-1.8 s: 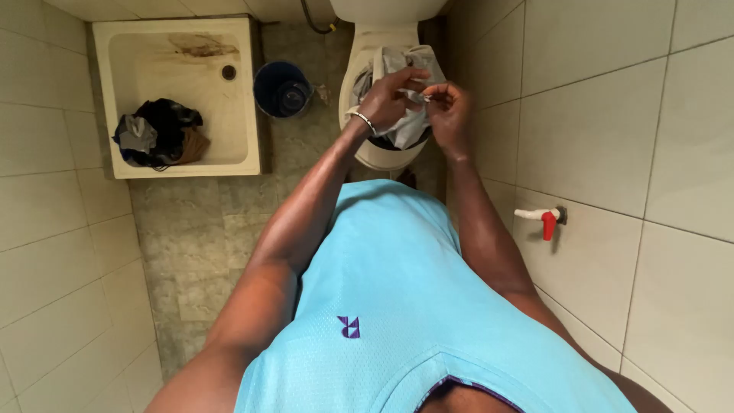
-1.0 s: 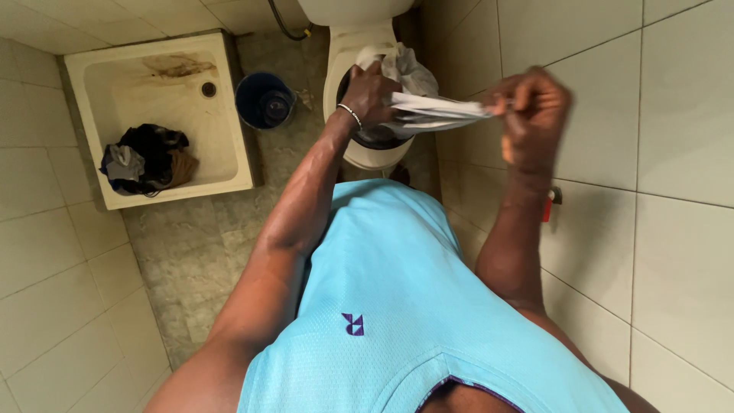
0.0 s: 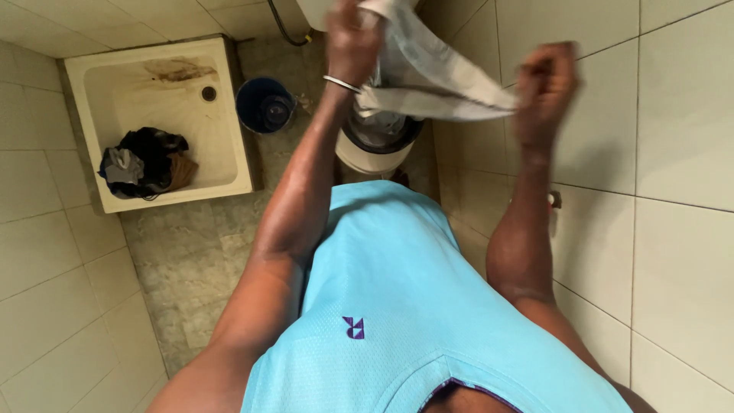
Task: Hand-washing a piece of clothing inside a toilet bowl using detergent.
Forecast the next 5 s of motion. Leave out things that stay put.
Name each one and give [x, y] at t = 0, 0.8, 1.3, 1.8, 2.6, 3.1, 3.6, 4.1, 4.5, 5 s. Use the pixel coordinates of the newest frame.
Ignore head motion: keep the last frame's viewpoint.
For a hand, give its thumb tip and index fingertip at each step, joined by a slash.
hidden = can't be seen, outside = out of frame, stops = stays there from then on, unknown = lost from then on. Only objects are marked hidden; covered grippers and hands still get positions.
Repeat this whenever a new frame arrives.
grey and white patterned cloth: [424, 71] [427, 77] [426, 68] [434, 99] [446, 67] [403, 107] [407, 81] [404, 81] [382, 90] [367, 98]
left hand: [378, 16]/outside [377, 50]/[385, 29] [336, 7]/outside [462, 42]/[474, 12] unknown
right hand: [537, 67]/[531, 65] [489, 73]/[487, 75] [523, 64]/[522, 76] [474, 61]/[465, 48] [570, 66]/[560, 71] [409, 70]/[420, 42] [500, 44]/[504, 54] [540, 53]/[544, 51] [500, 84]/[523, 71] [501, 165]/[507, 159]

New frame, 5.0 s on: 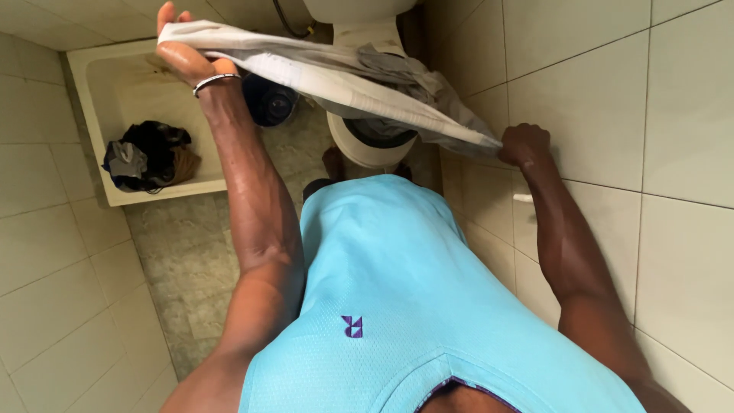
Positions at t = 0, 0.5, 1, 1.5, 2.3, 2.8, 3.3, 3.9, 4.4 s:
grey and white patterned cloth: [367, 89] [359, 102] [361, 108] [369, 101] [360, 115] [344, 116] [329, 100] [315, 103] [313, 103]
left hand: [164, 30]/[163, 7] [175, 68]/[183, 59] [197, 102]/[198, 103] [178, 98]/[183, 103] [184, 74]/[182, 79] [144, 73]/[147, 73] [130, 88]/[130, 94] [111, 67]/[116, 72] [72, 80]/[77, 64]
right hand: [506, 156]/[512, 150] [491, 177]/[505, 161] [502, 138]/[518, 134] [532, 125]/[542, 134] [477, 154]/[478, 141] [464, 171]/[477, 164] [512, 121]/[506, 123] [475, 156]/[496, 121] [494, 135]/[505, 131]

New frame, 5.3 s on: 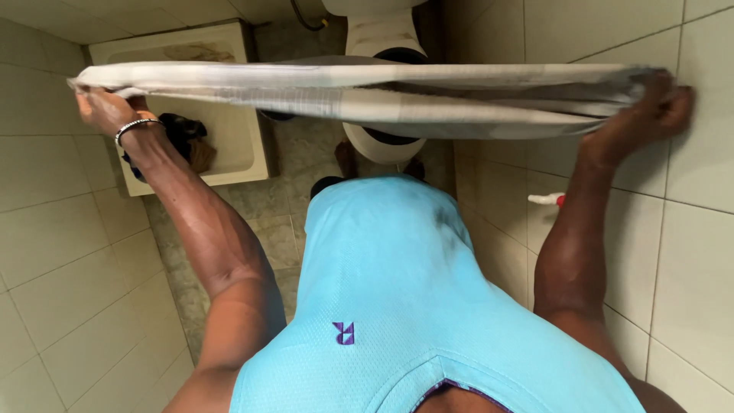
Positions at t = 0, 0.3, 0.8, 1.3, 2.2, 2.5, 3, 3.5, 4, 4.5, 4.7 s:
grey and white patterned cloth: [367, 98] [379, 90] [379, 92] [384, 64] [444, 69] [463, 61] [445, 84] [424, 92] [443, 108] [415, 96] [415, 80]
left hand: [74, 80]/[74, 70] [123, 80]/[103, 53] [142, 49]/[143, 47] [183, 36]/[155, 29] [429, 75]/[426, 13] [470, 58]/[470, 30] [443, 75]/[431, 82] [439, 102]/[433, 107] [443, 43]/[435, 50] [426, 38]/[419, 59] [441, 49]/[429, 59]
right hand: [664, 74]/[652, 108] [648, 75]/[666, 73] [548, 122]/[585, 75] [561, 64]/[571, 60] [483, 58]/[503, 50] [467, 51]/[491, 22] [451, 65]/[460, 56] [450, 96]/[442, 90] [432, 71]/[437, 65] [435, 31]/[429, 53] [430, 57]/[427, 43]

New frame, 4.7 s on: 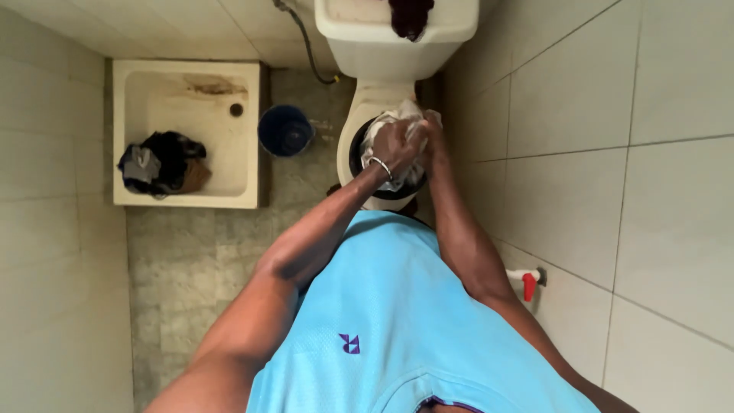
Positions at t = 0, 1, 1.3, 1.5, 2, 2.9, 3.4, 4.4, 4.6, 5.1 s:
grey and white patterned cloth: [399, 143] [384, 147] [372, 152] [369, 167] [366, 175] [363, 153] [365, 158] [364, 165] [368, 170] [367, 175]
left hand: [423, 125]/[413, 130] [405, 127]/[405, 133] [379, 119]/[380, 112] [372, 131]/[374, 131] [371, 119]/[360, 118] [338, 101]/[348, 105] [360, 125]/[364, 130] [380, 144]/[378, 149] [371, 133]/[354, 133] [363, 124]/[371, 140]
right hand: [416, 125]/[416, 114] [406, 113]/[402, 122] [361, 134]/[368, 130] [367, 141]/[373, 137] [364, 126]/[368, 127] [366, 167]/[378, 147] [382, 126]/[376, 130] [371, 131]/[375, 132] [369, 132]/[370, 130] [374, 115]/[372, 127]

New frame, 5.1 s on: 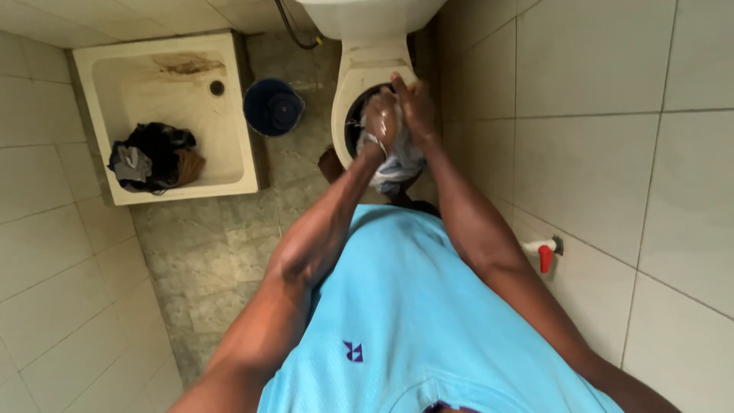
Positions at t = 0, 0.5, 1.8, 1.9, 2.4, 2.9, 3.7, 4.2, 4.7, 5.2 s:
grey and white patterned cloth: [396, 147] [392, 148] [393, 140] [390, 144] [400, 127] [381, 119] [388, 130] [374, 118] [387, 126] [392, 125]
left hand: [386, 91]/[396, 107] [378, 84]/[381, 92] [383, 92]/[390, 98] [381, 86]/[392, 90] [373, 91]/[385, 88] [393, 93]/[392, 111] [388, 90]/[394, 98] [361, 68]/[370, 78] [384, 89]/[380, 92] [366, 60]/[374, 79]
right hand: [398, 80]/[396, 93] [376, 113]/[381, 107] [391, 96]/[399, 92] [384, 102]/[387, 86] [359, 124]/[369, 125] [396, 87]/[398, 84] [390, 74]/[387, 87] [350, 105]/[354, 90] [385, 79]/[383, 78] [361, 86]/[370, 95]

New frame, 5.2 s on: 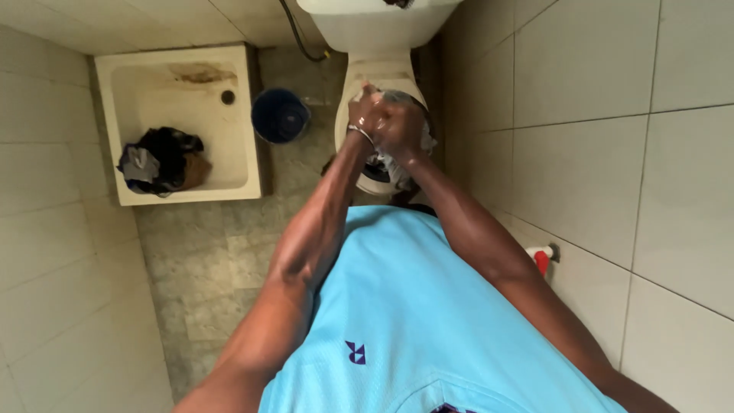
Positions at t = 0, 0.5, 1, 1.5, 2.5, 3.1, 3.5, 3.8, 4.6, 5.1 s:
grey and white patterned cloth: [396, 138] [391, 125] [393, 137] [384, 135] [390, 134] [386, 136] [379, 127] [391, 120] [390, 136] [385, 129]
left hand: [370, 76]/[377, 94] [377, 93]/[372, 90] [379, 96]/[387, 103] [351, 79]/[361, 87] [348, 65]/[353, 90] [396, 101]/[396, 111] [417, 135]/[417, 126] [412, 128]/[403, 116] [396, 107]/[397, 109] [363, 116]/[356, 111]
right hand: [365, 100]/[374, 109] [391, 92]/[390, 85] [386, 88]/[380, 93] [361, 113]/[371, 103] [406, 165]/[429, 143] [410, 97]/[393, 98] [402, 114]/[396, 117] [401, 104]/[400, 92] [393, 97]/[385, 98] [385, 108]/[387, 89]

